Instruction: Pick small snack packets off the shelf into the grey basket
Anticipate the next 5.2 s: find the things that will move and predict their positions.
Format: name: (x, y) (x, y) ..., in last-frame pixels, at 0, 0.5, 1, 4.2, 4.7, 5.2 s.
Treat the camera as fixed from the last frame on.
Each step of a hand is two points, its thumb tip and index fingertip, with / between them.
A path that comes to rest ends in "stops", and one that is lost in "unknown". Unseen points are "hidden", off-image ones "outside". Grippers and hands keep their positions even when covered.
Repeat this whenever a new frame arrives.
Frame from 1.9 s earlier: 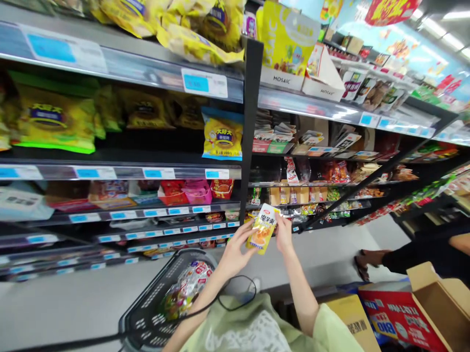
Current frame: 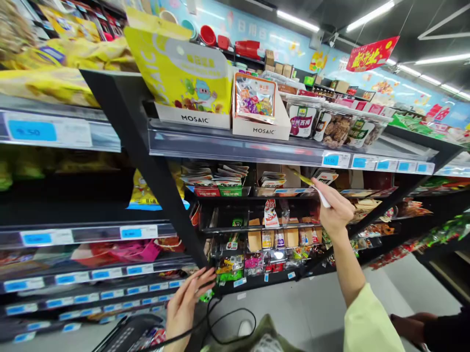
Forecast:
yellow and white konjac snack packet: (311, 186) (276, 177) (271, 184) hidden hidden hidden
right hand: (319, 196)/(310, 188) (284, 164)/(281, 164) (281, 174)/(278, 172) outside outside outside

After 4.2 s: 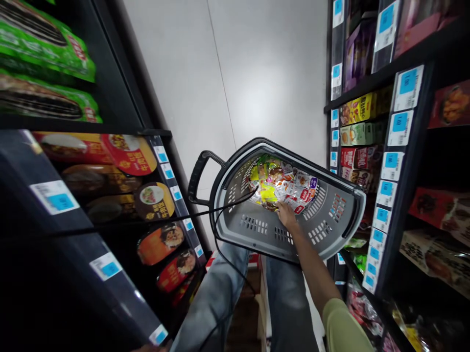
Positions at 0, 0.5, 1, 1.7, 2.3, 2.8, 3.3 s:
clear and yellow packets of brown snacks: (270, 203) (277, 225) (275, 229) (275, 211) (269, 215) (258, 221) (257, 232)
small red snack sachet: hidden hidden hidden hidden hidden (275, 178) (281, 188)
right hand: (279, 212)/(275, 206) (294, 227)/(286, 225) (301, 219)/(292, 214) (289, 212)/(285, 208) (263, 226)/(266, 219) (272, 177)/(273, 174) (280, 192)/(280, 188)

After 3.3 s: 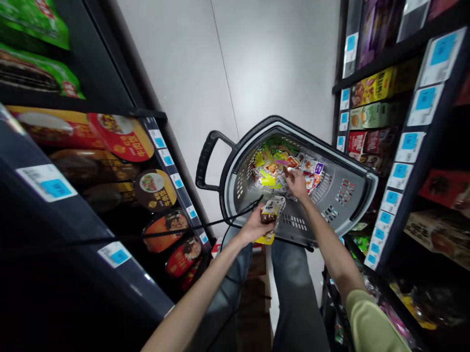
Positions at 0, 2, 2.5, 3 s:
clear and yellow packets of brown snacks: (269, 217) hidden outside outside
small red snack sachet: (288, 174) outside outside hidden
right hand: (287, 178)/(286, 175) outside outside outside

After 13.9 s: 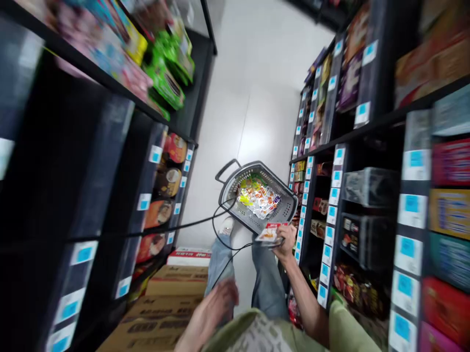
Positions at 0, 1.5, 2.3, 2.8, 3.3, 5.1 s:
red and white snack packets: (270, 234) hidden hidden outside outside outside
right hand: (272, 238)/(277, 237) outside unknown

